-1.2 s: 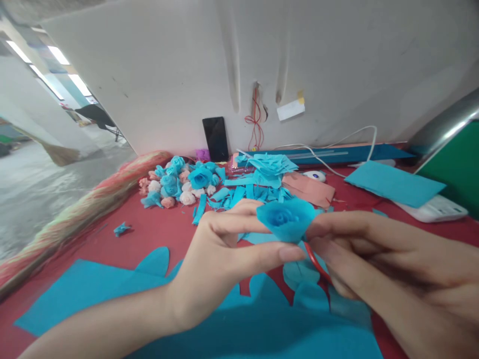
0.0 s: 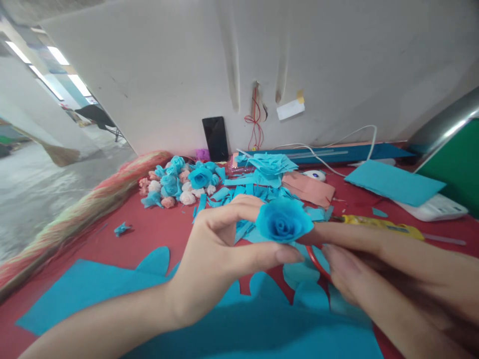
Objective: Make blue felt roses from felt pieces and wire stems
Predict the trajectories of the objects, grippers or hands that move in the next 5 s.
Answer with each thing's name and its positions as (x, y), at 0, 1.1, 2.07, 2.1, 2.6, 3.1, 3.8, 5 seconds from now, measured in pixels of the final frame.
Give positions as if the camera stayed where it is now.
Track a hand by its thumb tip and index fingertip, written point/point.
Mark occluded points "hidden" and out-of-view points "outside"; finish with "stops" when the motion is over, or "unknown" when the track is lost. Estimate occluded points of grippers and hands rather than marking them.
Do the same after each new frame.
blue felt rose on wire stem: (284, 220) (331, 321) (327, 304) (328, 300) (327, 288) (313, 291) (308, 296) (332, 232)
left hand: (304, 257)/(295, 240) (308, 283)/(319, 283) (306, 285)/(320, 258) (309, 289)/(317, 249) (308, 281)/(313, 255) (314, 292)/(317, 255) (323, 318)/(328, 280) (315, 318)/(315, 225)
right hand: (306, 268)/(280, 239) (310, 264)/(300, 288) (309, 261)/(303, 301) (309, 260)/(302, 298) (309, 264)/(300, 295) (303, 266)/(300, 292) (300, 266)/(284, 281) (287, 251)/(288, 276)

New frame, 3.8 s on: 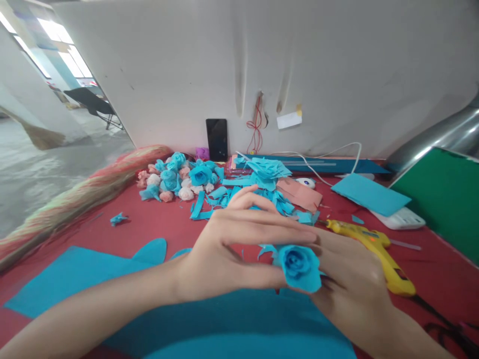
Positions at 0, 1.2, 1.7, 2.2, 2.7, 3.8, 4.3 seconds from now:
blue felt rose on wire stem: (299, 266) (318, 224) (315, 178) (323, 191) (276, 159) (274, 170) (241, 146)
left hand: (308, 278)/(313, 253) (303, 276)/(307, 217) (293, 254)/(291, 232) (281, 228)/(289, 240) (267, 204)/(265, 225) (272, 219)/(276, 220) (270, 205)/(262, 213)
right hand: (294, 247)/(281, 259) (284, 238)/(284, 256) (292, 212)/(302, 237) (291, 213)/(285, 223) (305, 198)/(285, 214) (316, 206)/(289, 199) (316, 200)/(293, 196)

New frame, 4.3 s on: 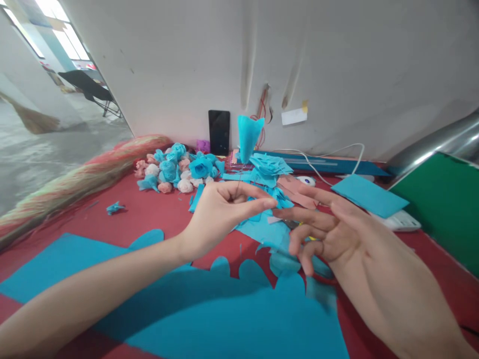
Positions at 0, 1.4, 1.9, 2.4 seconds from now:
blue felt rose on wire stem: (249, 136) (267, 145) (275, 145) (271, 145)
left hand: (276, 199)/(267, 207) (295, 228)/(280, 233) (292, 219)/(284, 231) (293, 221)/(287, 230)
right hand: (326, 196)/(300, 191) (364, 190)/(398, 236) unknown

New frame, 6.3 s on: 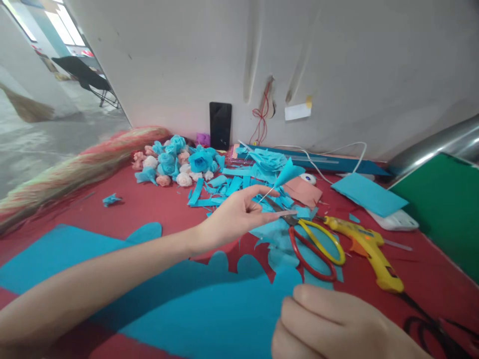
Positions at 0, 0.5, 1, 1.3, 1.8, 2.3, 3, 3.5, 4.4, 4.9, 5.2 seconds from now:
blue felt rose on wire stem: (289, 174) (328, 184) (337, 188) (264, 161) (226, 175) (227, 179) (231, 169) (229, 130) (329, 176) (380, 269) (361, 251)
left hand: (282, 212)/(280, 209) (307, 246)/(296, 265) (304, 289)/(303, 281) (259, 232)/(260, 242) (233, 222)/(236, 235) (232, 222)/(234, 234) (234, 206)/(236, 218) (241, 187)/(241, 204) (288, 236)/(295, 287) (268, 160)/(289, 189) (264, 187)/(356, 197)

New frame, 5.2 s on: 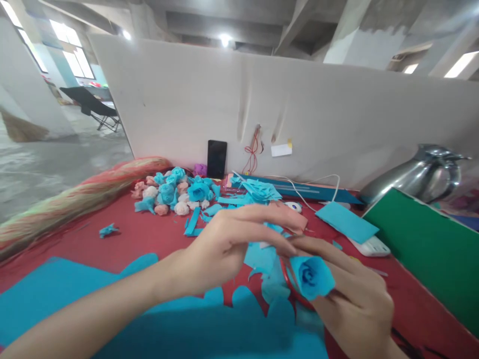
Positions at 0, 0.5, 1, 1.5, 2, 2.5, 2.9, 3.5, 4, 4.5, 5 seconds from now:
blue felt rose on wire stem: (311, 276) (317, 283) (316, 283) (317, 283) (310, 285) (301, 261) (273, 247) (259, 267) (250, 278) (258, 339) outside
left hand: (254, 231)/(305, 242) (301, 275)/(312, 262) (305, 276)/(318, 272) (307, 291)/(324, 267) (306, 284)/(312, 277) (267, 265)/(270, 258) (212, 292)/(223, 289) (216, 300)/(221, 298) (242, 312)/(237, 314) (243, 289)/(244, 289) (265, 296)/(256, 277)
right hand: (304, 260)/(285, 264) (296, 267)/(291, 284) (300, 267)/(297, 287) (301, 270)/(287, 281) (297, 275)/(290, 283) (286, 261)/(279, 275) (272, 263)/(268, 272) (248, 283)/(255, 303) (254, 302)/(266, 314) (282, 348)/outside outside

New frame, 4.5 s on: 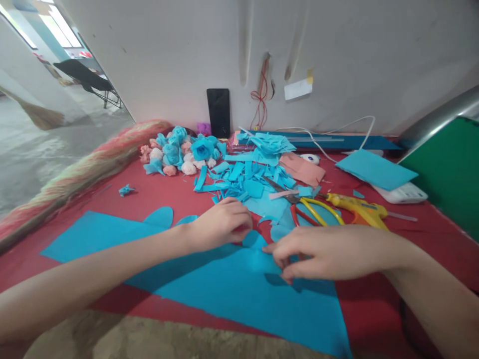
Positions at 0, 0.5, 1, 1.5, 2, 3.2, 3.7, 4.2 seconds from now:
blue felt rose on wire stem: (263, 265) (274, 308) (274, 309) (273, 309) (273, 310) (275, 307) stops
left hand: (250, 229)/(251, 230) (272, 235)/(263, 220) (258, 200)/(259, 197) (229, 230)/(234, 231) (222, 236)/(224, 240) (264, 205)/(264, 211) (265, 207)/(262, 209) (258, 194)/(255, 195)
right hand: (286, 272)/(297, 289) (305, 294)/(310, 315) (305, 297)/(309, 315) (306, 296)/(309, 317) (302, 294)/(304, 313) (310, 301)/(309, 316) stops

